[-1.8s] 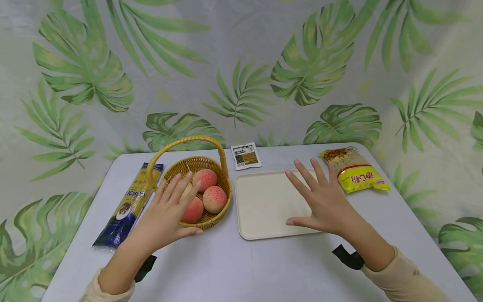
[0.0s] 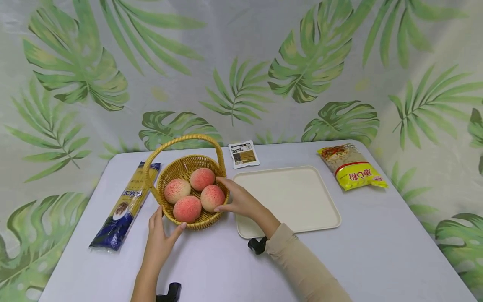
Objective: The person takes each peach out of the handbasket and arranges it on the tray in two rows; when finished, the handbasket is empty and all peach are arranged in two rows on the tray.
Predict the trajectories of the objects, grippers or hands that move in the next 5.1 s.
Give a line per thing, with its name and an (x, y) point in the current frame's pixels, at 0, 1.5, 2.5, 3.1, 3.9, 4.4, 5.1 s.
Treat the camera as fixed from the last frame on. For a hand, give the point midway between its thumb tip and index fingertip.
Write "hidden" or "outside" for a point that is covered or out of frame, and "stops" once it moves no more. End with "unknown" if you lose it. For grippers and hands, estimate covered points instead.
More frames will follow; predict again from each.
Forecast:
pink and yellow peach: (212, 198) (211, 196) (259, 179) stops
right hand: (219, 193) (214, 193) (262, 177) (259, 178) (248, 170) (214, 185) (203, 195)

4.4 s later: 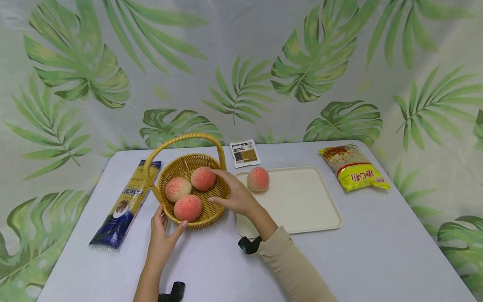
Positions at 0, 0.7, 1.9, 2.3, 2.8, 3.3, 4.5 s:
pink and yellow peach: (188, 208) (188, 208) (188, 209) (189, 208) (192, 206) (215, 181) (291, 175)
right hand: (215, 184) (204, 194) (191, 205) (191, 205) (193, 203) (218, 179) (294, 171)

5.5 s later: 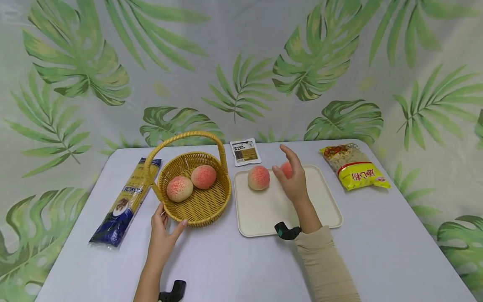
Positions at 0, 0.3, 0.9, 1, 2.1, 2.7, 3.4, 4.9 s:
pink and yellow peach: (204, 177) (204, 177) (204, 177) (204, 177) (203, 176) (203, 182) (202, 182) (264, 208)
right hand: (280, 157) (245, 167) (212, 176) (210, 176) (202, 175) (202, 182) (201, 180) (265, 204)

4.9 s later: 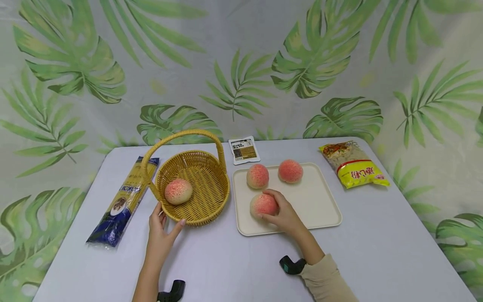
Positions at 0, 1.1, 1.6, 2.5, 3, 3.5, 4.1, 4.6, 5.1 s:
pink and yellow peach: (178, 191) (178, 191) (178, 191) (178, 191) (178, 191) (179, 194) (180, 197) (185, 187) (247, 175)
right hand: (264, 202) (229, 178) (199, 181) (189, 181) (184, 185) (182, 191) (182, 194) (187, 184) (243, 174)

